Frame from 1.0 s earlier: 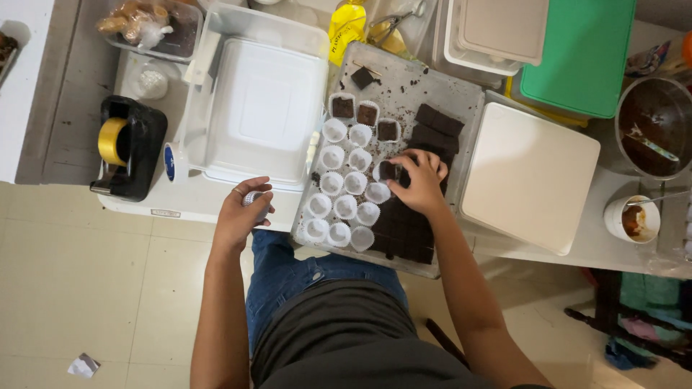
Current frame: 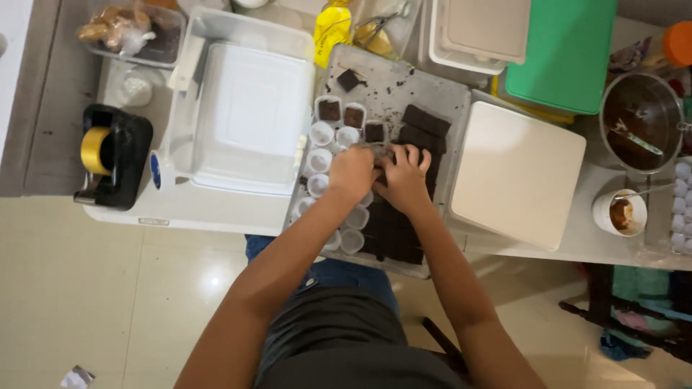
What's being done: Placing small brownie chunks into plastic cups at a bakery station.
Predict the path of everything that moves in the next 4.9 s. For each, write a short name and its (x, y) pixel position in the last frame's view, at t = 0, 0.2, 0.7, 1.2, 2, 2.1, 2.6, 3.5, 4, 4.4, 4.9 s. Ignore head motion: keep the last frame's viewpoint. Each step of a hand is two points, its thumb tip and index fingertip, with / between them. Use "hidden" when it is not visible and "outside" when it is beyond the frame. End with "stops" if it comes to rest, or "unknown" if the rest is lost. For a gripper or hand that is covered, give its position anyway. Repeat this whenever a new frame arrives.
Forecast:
stack of white paper cups: hidden hidden hidden hidden hidden hidden hidden hidden (307, 162) (281, 184) (277, 190)
square brownie chunk: (381, 173) (386, 171) (420, 176) (392, 170) (381, 163) (382, 163) (380, 159) (377, 163) stops
left hand: (380, 171)/(367, 161) (373, 177)/(360, 167) (365, 160)/(361, 154) (362, 163)/(365, 153) (363, 163)/(363, 146) (363, 165)/(363, 146) (360, 164)/(362, 146) (356, 161)/(360, 146) (319, 161)/(315, 147) (298, 179)/(292, 167) (293, 186)/(288, 176)
right hand: (375, 183)/(382, 161) (379, 186)/(392, 166) (394, 184)/(407, 167) (370, 180)/(382, 159) (372, 180)/(380, 162) (372, 180)/(380, 163) (370, 177)/(378, 155) (365, 182)/(377, 155) (371, 180)/(385, 153) (376, 157)/(384, 152) (375, 155)/(381, 150)

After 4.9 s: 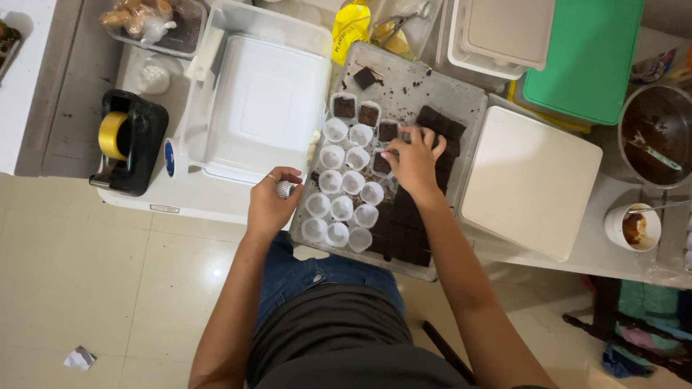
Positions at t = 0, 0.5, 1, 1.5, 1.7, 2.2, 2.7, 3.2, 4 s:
stack of white paper cups: (285, 189) (273, 193) (265, 200) (269, 191) (267, 193) (264, 192) (270, 190) (262, 198) (248, 210)
square brownie chunk: (382, 163) (384, 160) (386, 149) (386, 149) (386, 149) (386, 149) (386, 149) (386, 149) hidden
white fluted paper cup: (382, 164) (385, 160) (387, 150) (387, 150) (387, 150) (387, 150) (387, 150) (387, 150) hidden
square brownie chunk: hidden hidden (387, 202) (387, 202) (387, 202) (390, 209) (392, 218) (399, 202) (369, 136)
left hand: (300, 186)/(296, 175) (288, 190)/(285, 179) (281, 195)/(277, 185) (285, 186)/(281, 178) (283, 188)/(279, 180) (282, 186)/(277, 179) (286, 185)/(282, 177) (276, 192)/(272, 183) (261, 204)/(257, 196)
right hand: (383, 157)/(389, 152) (387, 183)/(393, 149) (409, 169)/(424, 147) (392, 188)/(389, 182) (383, 211)/(385, 187) (379, 218)/(389, 201) (389, 236)/(385, 204) (394, 216)/(394, 193) (371, 153)/(377, 132)

